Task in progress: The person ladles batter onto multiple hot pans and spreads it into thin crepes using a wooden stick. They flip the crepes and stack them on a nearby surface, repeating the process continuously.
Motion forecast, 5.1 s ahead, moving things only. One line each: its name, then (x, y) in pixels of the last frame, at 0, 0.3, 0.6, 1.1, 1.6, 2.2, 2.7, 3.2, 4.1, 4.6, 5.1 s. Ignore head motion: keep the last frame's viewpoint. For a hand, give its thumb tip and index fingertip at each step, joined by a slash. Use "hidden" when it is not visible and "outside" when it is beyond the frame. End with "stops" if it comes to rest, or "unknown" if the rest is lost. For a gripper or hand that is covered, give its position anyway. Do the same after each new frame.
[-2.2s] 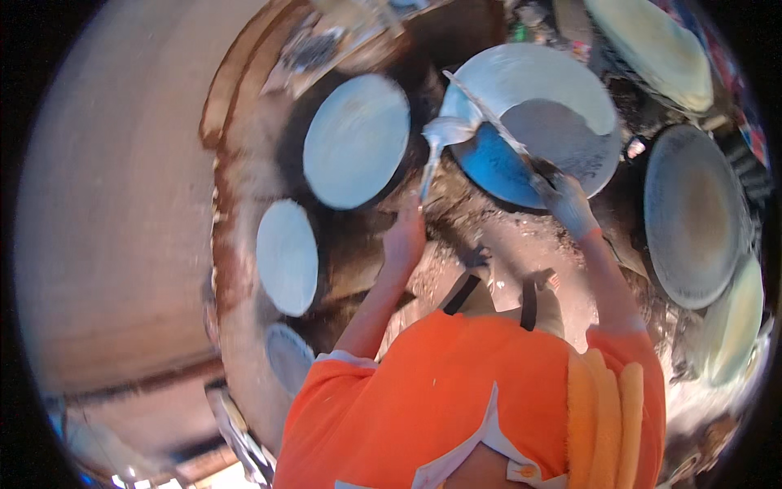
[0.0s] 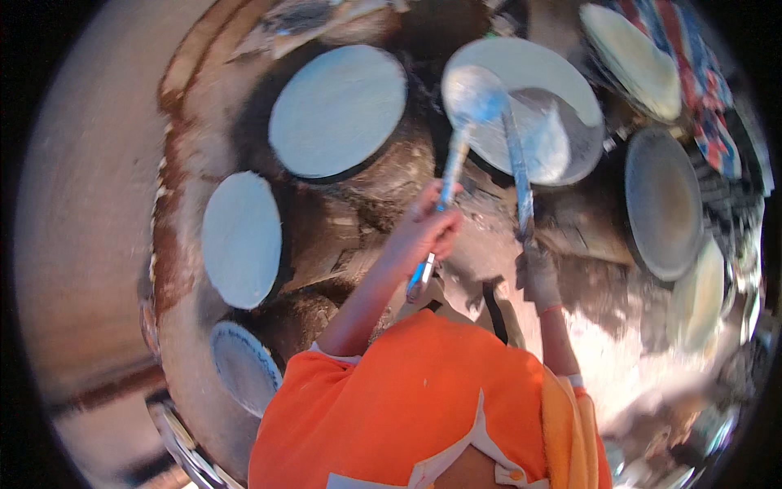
metal ladle with blue handle: (456, 159) (462, 167) (496, 160) (503, 143) (428, 107) (492, 78) (448, 137) (447, 124) (243, 254) (237, 391) outside
long wooden spreading stick: (522, 189) (554, 192) (562, 175) (575, 178) (536, 160) (533, 150) (542, 180) (486, 163) (251, 273) (257, 405) outside
left hand: (456, 216)/(459, 194) (467, 202)/(471, 184) (491, 194)/(495, 178) (492, 168)/(502, 158) (423, 125)/(437, 118) (491, 88)/(496, 91) (452, 154)/(448, 155) (431, 140)/(451, 139) (260, 273)/(259, 269) (250, 406)/(251, 394) outside
right hand: (532, 240)/(522, 247) (566, 239)/(559, 247) (575, 236)/(565, 239) (555, 203)/(564, 193) (527, 200)/(537, 180) (544, 196)/(546, 184) (514, 202)/(517, 195) (500, 202)/(504, 191) (409, 128)/(425, 126) (319, 265)/(324, 253) (310, 355)/(316, 348)

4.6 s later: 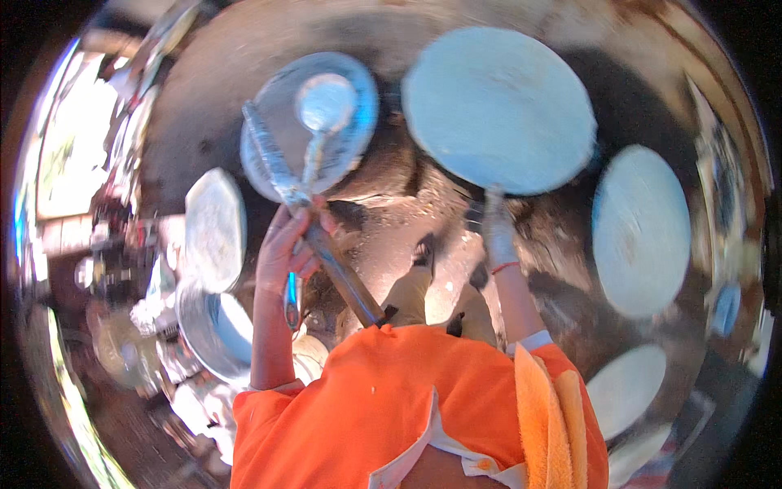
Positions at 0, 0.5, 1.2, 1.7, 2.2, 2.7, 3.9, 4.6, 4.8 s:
metal ladle with blue handle: (310, 171) (169, 242) (162, 345) (182, 337) (165, 278) (256, 218) (409, 402) (218, 381) (215, 384)
long wooden spreading stick: (305, 220) (183, 272) (180, 363) (194, 354) (171, 304) (247, 254) (400, 413) (244, 339) (241, 357)
thin round cooked crepe: (215, 229) (215, 229) (202, 239) (231, 232) (235, 223) (460, 306) hidden hidden hidden
left hand: (297, 210)/(316, 197) (176, 275)/(181, 256) (177, 367)/(175, 350) (195, 356)/(192, 348) (173, 320)/(177, 304) (237, 260)/(257, 247) (389, 417)/(401, 408) (223, 389)/(225, 380) (220, 386)/(222, 380)
right hand: (489, 204)/(496, 196) (373, 204)/(379, 201) (227, 264)/(224, 260) (259, 229)/(270, 232) (269, 199)/(276, 196) (509, 396)/(521, 391) (543, 438)/(549, 427) (266, 361)/(271, 358) (246, 358)/(250, 361)

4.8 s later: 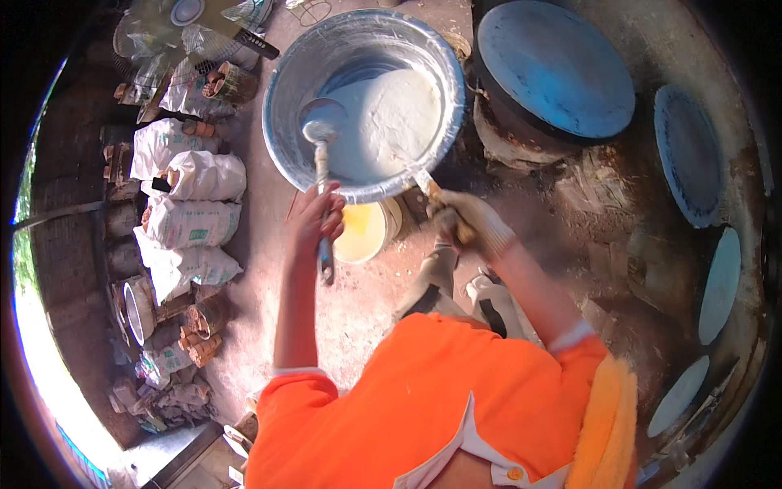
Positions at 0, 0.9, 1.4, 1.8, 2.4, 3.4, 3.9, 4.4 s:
metal ladle with blue handle: (321, 174) (294, 45) (279, 54) (275, 104) (613, 333) outside outside outside
long wooden spreading stick: (428, 186) (426, 31) (374, 8) (367, 100) (569, 367) outside (442, 488) outside
left hand: (331, 185)/(341, 180) (283, 61)/(304, 58) (275, 56)/(296, 57) (270, 118)/(286, 115) (590, 330)/(585, 336) outside outside outside
right hand: (442, 197)/(439, 205) (459, 61)/(442, 32) (422, 48)/(412, 22) (404, 131)/(402, 106) (539, 389)/(543, 382) (454, 481)/(446, 482) (454, 479)/(444, 481) (471, 484)/(465, 488)

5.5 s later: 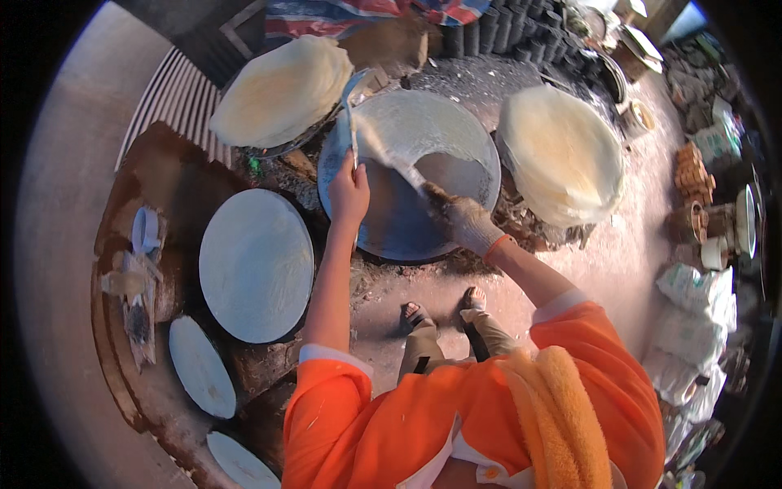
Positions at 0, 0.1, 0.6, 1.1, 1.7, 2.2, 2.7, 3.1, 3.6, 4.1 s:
metal ladle with blue handle: (353, 137) (359, 160) (329, 240) (306, 291) (238, 295) (264, 332) (292, 295) (328, 280) (384, 266) (367, 231)
long wooden spreading stick: (415, 178) (440, 183) (427, 168) (437, 240) (353, 249) (400, 272) (451, 238) (487, 230) (477, 227) (475, 229)
left hand: (361, 173)/(352, 153) (356, 194)/(348, 170) (328, 294)/(314, 269) (318, 344)/(312, 319) (269, 350)/(251, 316) (303, 383)/(276, 352) (325, 350)/(303, 313) (363, 334)/(340, 297) (401, 313)/(389, 278) (375, 279)/(377, 250)
right hand: (442, 211)/(437, 187) (450, 209)/(444, 184) (432, 203)/(432, 194) (471, 294)/(464, 278) (347, 279)/(349, 287) (403, 296)/(401, 305) (458, 279)/(459, 285) (500, 262)/(499, 272) (517, 244)/(517, 241) (479, 258)/(486, 237)

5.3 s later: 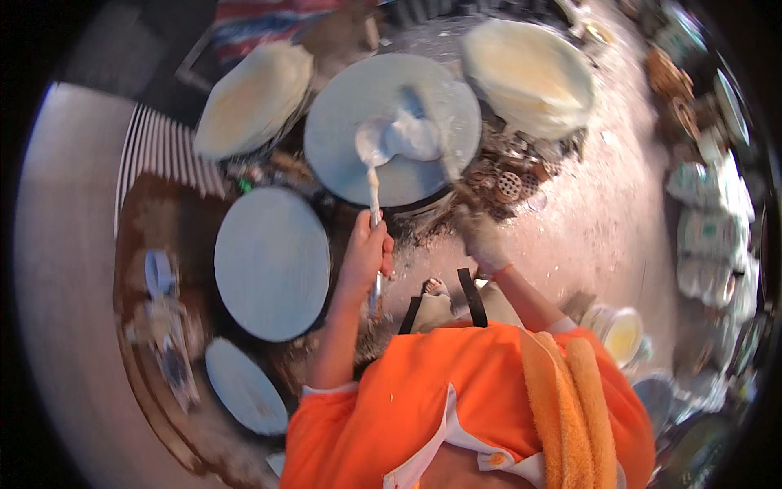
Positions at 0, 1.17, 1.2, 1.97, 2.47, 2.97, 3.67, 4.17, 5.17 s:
metal ladle with blue handle: (374, 196) outside outside outside outside outside outside outside outside
long wooden spreading stick: (452, 174) (314, 368) (315, 385) (390, 488) outside outside outside outside outside
left hand: (381, 224)/(383, 220) outside outside outside outside outside outside outside outside
right hand: (453, 206)/(452, 215) (355, 365)/(364, 363) (353, 381)/(361, 379) (400, 475)/(400, 477) outside outside outside outside outside/(419, 486)

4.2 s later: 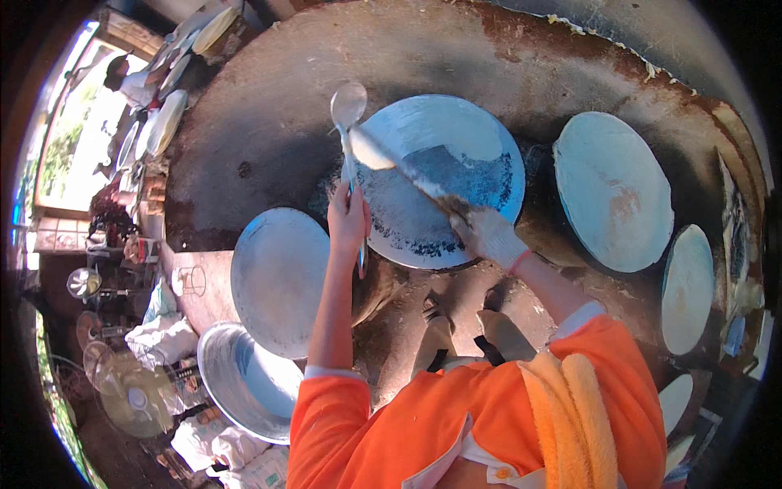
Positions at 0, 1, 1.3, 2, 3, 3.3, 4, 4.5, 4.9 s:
metal ladle with blue handle: (351, 169) (357, 309) (286, 244) (273, 377) (324, 315) (357, 304) (411, 284) (419, 270) (371, 282)
long wooden spreading stick: (428, 188) (461, 261) (388, 252) (429, 278) (437, 267) (462, 253) (511, 239) (503, 207) (506, 237)
left hand: (357, 191)/(362, 190) (358, 359)/(351, 340) (300, 303)/(299, 280) (300, 410)/(295, 385) (356, 359)/(347, 335) (376, 345)/(371, 320) (423, 325)/(421, 301) (422, 309)/(428, 291) (374, 307)/(384, 292)
right hand: (461, 219)/(462, 201) (510, 296)/(499, 289) (394, 307)/(388, 299) (417, 318)/(414, 316) (450, 313)/(449, 315) (473, 295)/(475, 298) (534, 275)/(529, 285) (504, 230)/(505, 225) (496, 279)/(502, 273)

